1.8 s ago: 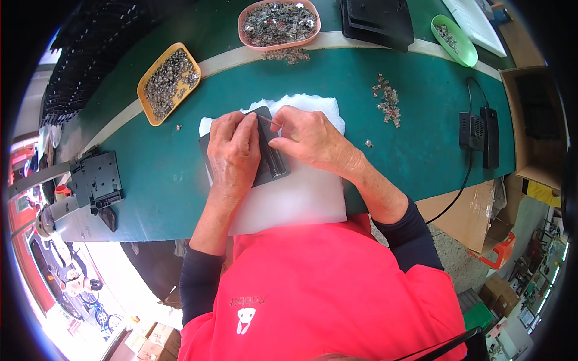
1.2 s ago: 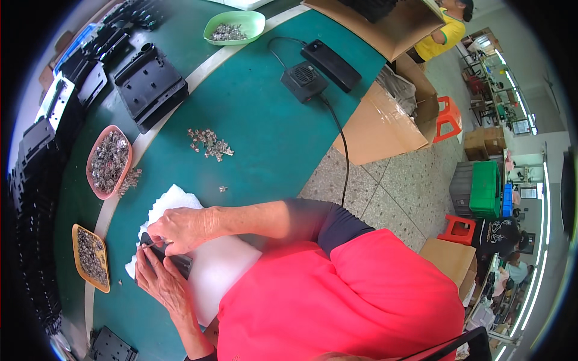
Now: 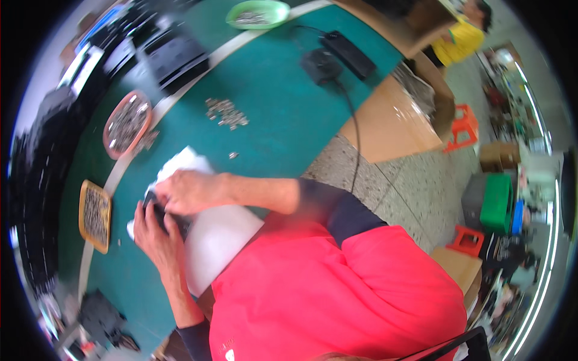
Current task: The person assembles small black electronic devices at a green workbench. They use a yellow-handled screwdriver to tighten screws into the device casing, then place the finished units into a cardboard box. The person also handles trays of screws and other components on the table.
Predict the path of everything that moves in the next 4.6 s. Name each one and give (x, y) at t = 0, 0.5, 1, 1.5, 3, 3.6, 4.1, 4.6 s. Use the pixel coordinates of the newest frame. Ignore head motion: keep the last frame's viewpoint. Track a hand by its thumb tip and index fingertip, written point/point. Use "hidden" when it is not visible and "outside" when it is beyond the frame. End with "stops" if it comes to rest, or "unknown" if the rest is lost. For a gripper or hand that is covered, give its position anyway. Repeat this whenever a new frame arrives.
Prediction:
black plastic casing panel: (163, 219) (175, 216) (174, 213) (175, 210) (173, 212) (173, 209) (179, 215) (146, 210)
yellow-handled screwdriver: hidden (181, 199) (184, 197) (184, 197) hidden hidden hidden (187, 162)
left hand: (166, 216)/(149, 202) (182, 212)/(147, 205) (184, 209)/(148, 204) (186, 209)/(150, 202) (185, 210)/(148, 203) (183, 201)/(145, 196) (171, 203)/(146, 199) (152, 227)/(146, 223)
right hand: (170, 206)/(169, 201) (197, 196)/(180, 191) (209, 193)/(182, 192) (209, 201)/(184, 193) (181, 202)/(167, 192) (169, 185)/(167, 183) (185, 183)/(182, 178) (186, 166)/(190, 173)

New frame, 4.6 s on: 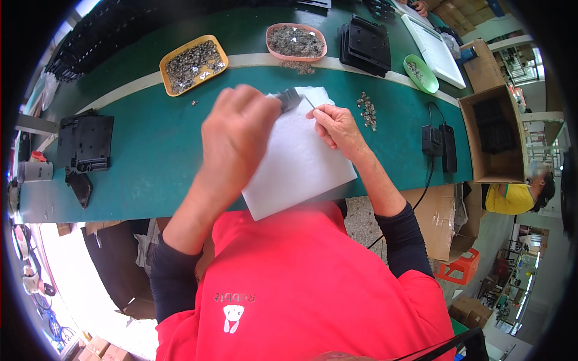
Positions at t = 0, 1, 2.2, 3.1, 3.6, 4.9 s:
black plastic casing panel: (284, 102) (247, 124) stops
yellow-handled screwdriver: (316, 110) (288, 142) (284, 115) (306, 124) (293, 116) (321, 84)
left hand: (268, 118)/(271, 109) (276, 146)/(275, 139) (271, 120)/(267, 108) (273, 141)/(275, 122) (272, 146)/(274, 123) (271, 142)/(276, 117)
right hand: (314, 112)/(307, 119) (302, 145)/(301, 145) (293, 119)/(295, 116) (291, 129)/(288, 113) (279, 120)/(281, 109) (307, 91)/(307, 93)

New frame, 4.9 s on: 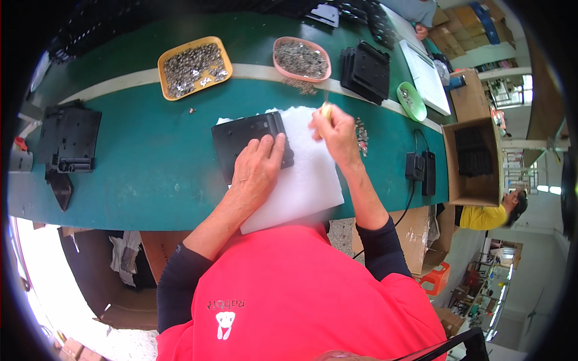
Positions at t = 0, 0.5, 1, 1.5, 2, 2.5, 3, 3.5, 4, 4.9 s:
black plastic casing panel: (250, 137) (250, 136) (293, 109) (363, 89) (381, 61) (373, 64) (363, 55) (368, 63) (432, 56) (433, 61)
yellow-handled screwdriver: (326, 108) (300, 144) (283, 157) (283, 157) (283, 157) (283, 157) (283, 157) (283, 157) (283, 157) hidden
short stack of black casing panels: (366, 72) (366, 72) (366, 72) (366, 72) (366, 72) (366, 72) (353, 71) (361, 77) (426, 66) (427, 68)
left hand: (270, 159)/(278, 135) (280, 162)/(280, 141) (302, 138)/(307, 118) (350, 139)/(365, 131) (363, 67)/(355, 72) (344, 71)/(331, 67) (346, 57)/(338, 59) (356, 67)/(349, 76) (424, 57)/(415, 59) (430, 64)/(418, 62)
right hand: (312, 113)/(310, 115) (298, 151)/(308, 144) (318, 139)/(291, 143) (380, 121)/(376, 107) (388, 87)/(393, 75) (377, 82)/(385, 70) (367, 69)/(356, 69) (375, 75)/(357, 82) (441, 68)/(432, 68) (440, 71)/(436, 76)

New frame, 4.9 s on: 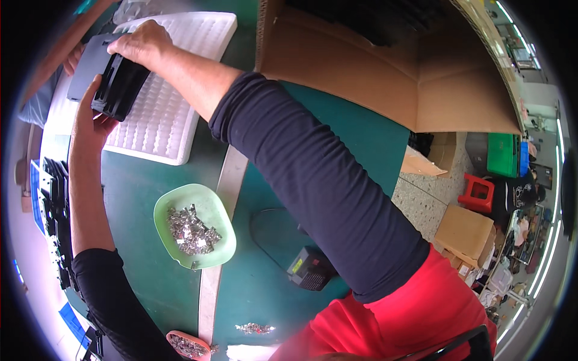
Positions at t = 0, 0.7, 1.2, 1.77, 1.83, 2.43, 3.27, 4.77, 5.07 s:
tall stack of black casing panels: (379, 18) (379, 18) (366, 26) (374, 24) (374, 25) (377, 34) (396, 42) (92, 294) (72, 246)
left hand: (100, 78)/(108, 90) (228, 74)/(233, 57) (345, 31)/(331, 26) (364, 19)/(345, 16) (364, 19)/(346, 16) (339, 41)/(326, 41) (411, 7)/(354, 4) unknown
right hand: (111, 52)/(130, 44) (405, 41)/(396, 38) (395, 14)/(383, 16) (396, 14)/(381, 15) (397, 15)/(380, 15) (406, 28)/(386, 23) (417, 36)/(397, 26) (151, 117)/(120, 103) (65, 121)/(51, 119)

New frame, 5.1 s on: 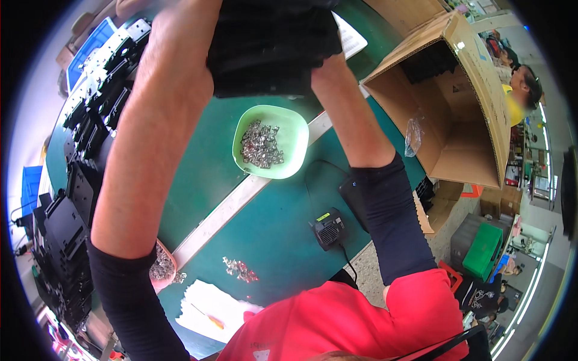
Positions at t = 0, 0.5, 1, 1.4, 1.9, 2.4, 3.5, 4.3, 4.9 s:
tall stack of black casing panels: (271, 45) (347, 46) (363, 47) (352, 40) (340, 33) (339, 34) (342, 44) (337, 31) (339, 27)
left hand: outside outside/(348, 1) (361, 12)/(337, 22) outside/(331, 14) outside outside (346, 2)/(307, 7) (331, 52)/(325, 11) (331, 57)/(326, 12)
right hand: (307, 6)/outside (376, 34)/(361, 26) (378, 46)/(359, 34) (373, 37)/(355, 27) (368, 23)/(356, 17) (381, 20)/(370, 20) (370, 10)/(362, 4) (367, 1)/(360, 3) (370, 1)/(362, 4)

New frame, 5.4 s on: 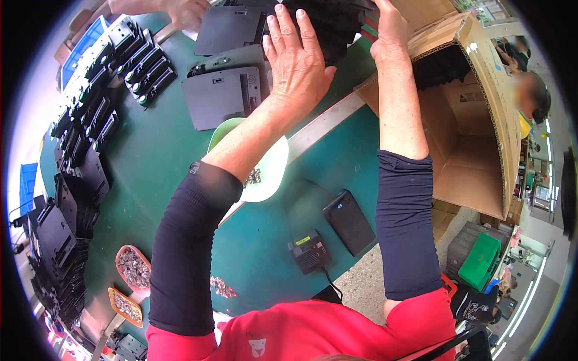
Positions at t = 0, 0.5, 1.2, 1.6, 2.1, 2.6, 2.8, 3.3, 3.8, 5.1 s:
stack of black casing panels: (441, 68) (441, 68) (441, 68) (423, 88) (415, 85) (414, 87) (413, 88) (412, 90) (416, 95) (411, 152)
left hand: (319, 63)/(296, 11) (239, 75)/(208, 41) (409, 123)/(426, 101) (451, 74)/(448, 50) (409, 62)/(409, 49) (390, 63)/(385, 54) (393, 65)/(387, 56) (395, 77)/(386, 71) (396, 99)/(392, 83) (417, 114)/(394, 120)
right hand: outside outside (438, 106)/(430, 101) (437, 86)/(424, 80) (430, 72)/(423, 70) (425, 72)/(420, 70) (425, 73)/(421, 70) (431, 82)/(424, 79) (430, 105)/(423, 104) (402, 167)/(405, 156)

